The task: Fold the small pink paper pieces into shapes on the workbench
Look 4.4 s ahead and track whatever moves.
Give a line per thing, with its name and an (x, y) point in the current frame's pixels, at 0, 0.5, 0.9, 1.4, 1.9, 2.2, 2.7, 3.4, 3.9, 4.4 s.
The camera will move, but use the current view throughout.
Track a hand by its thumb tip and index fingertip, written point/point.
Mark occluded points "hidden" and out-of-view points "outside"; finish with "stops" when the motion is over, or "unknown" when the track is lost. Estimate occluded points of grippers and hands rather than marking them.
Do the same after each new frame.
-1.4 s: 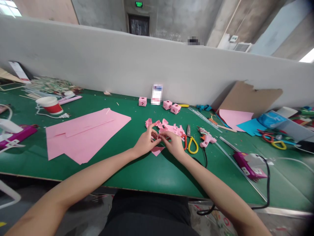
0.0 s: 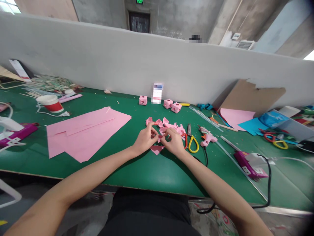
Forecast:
small folded pink paper piece: (159, 138) (160, 136) (159, 136) (159, 137) (159, 136) (159, 135) (159, 137) (159, 138) (152, 133) (153, 132)
left hand: (157, 135)/(157, 125) (159, 135)/(159, 126) (158, 134)/(159, 127) (157, 137)/(161, 128) (159, 134)/(158, 126) (158, 133)/(157, 127) (159, 135)/(160, 127) (159, 136)/(162, 130) (146, 122)/(146, 116) (150, 131)/(154, 124)
right hand: (163, 137)/(166, 139) (162, 137)/(162, 137) (161, 136)/(161, 136) (161, 137)/(162, 139) (162, 134)/(162, 136) (160, 136)/(159, 135) (161, 137)/(161, 138) (161, 138)/(161, 139) (164, 134)/(163, 128) (169, 132)/(165, 128)

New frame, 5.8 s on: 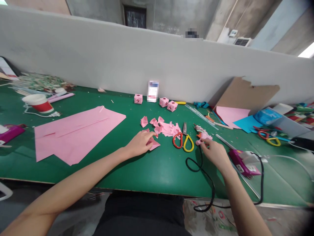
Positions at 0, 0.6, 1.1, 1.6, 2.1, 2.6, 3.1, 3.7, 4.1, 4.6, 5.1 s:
pink paper triangle: (154, 144) (155, 137) (154, 134) (155, 137) (155, 138) (157, 133) (158, 134) stops
left hand: (152, 142)/(158, 137) (154, 135)/(154, 128) (153, 133)/(151, 127) (156, 137)/(154, 130) (154, 138)/(154, 130) (154, 139)/(155, 129) (155, 137)/(152, 128) stops
right hand: (202, 143)/(199, 140) (159, 136)/(158, 134) (160, 132)/(157, 131) (157, 137)/(156, 135) (156, 138)/(152, 140) (160, 133)/(160, 137) (156, 137)/(158, 140) (157, 136)/(158, 138) (157, 135)/(158, 138) (157, 135)/(157, 138) (160, 133)/(160, 134)

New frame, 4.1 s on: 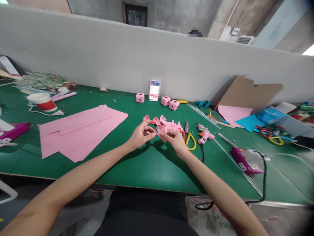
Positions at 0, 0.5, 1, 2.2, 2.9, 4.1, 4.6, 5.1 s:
left hand: (158, 134)/(154, 124) (158, 135)/(154, 124) (159, 135)/(154, 125) (160, 138)/(157, 129) (160, 138)/(158, 131) (158, 138)/(157, 130) stops
right hand: (160, 134)/(161, 136) (160, 133)/(160, 136) (163, 131)/(162, 132) (167, 128)/(165, 129) (165, 129)/(162, 132) (164, 130)/(164, 133) (163, 131)/(163, 134) (160, 134)/(163, 138)

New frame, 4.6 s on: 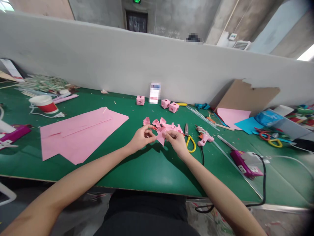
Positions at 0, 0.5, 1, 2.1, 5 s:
pink paper triangle: (161, 138) (161, 138) (155, 142) (153, 138) (149, 136)
left hand: (158, 138)/(155, 130) (158, 138)/(156, 130) (159, 136)/(155, 129) (157, 134)/(153, 127) (153, 130)/(151, 125)
right hand: (163, 133)/(163, 136) (160, 136)/(163, 140) (155, 141)/(156, 145) (157, 138)/(156, 146) (148, 145)/(142, 130)

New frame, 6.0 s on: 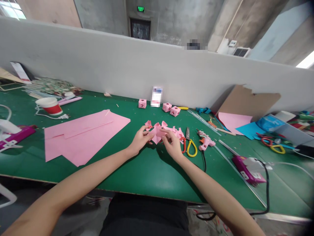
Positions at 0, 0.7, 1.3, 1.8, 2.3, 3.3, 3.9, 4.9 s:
right hand: (163, 136)/(160, 130) (157, 142)/(156, 137) (158, 137)/(159, 138) (158, 137)/(161, 130) (159, 136)/(159, 138) (160, 135)/(161, 140) (160, 135)/(161, 139) (156, 139)/(156, 138)

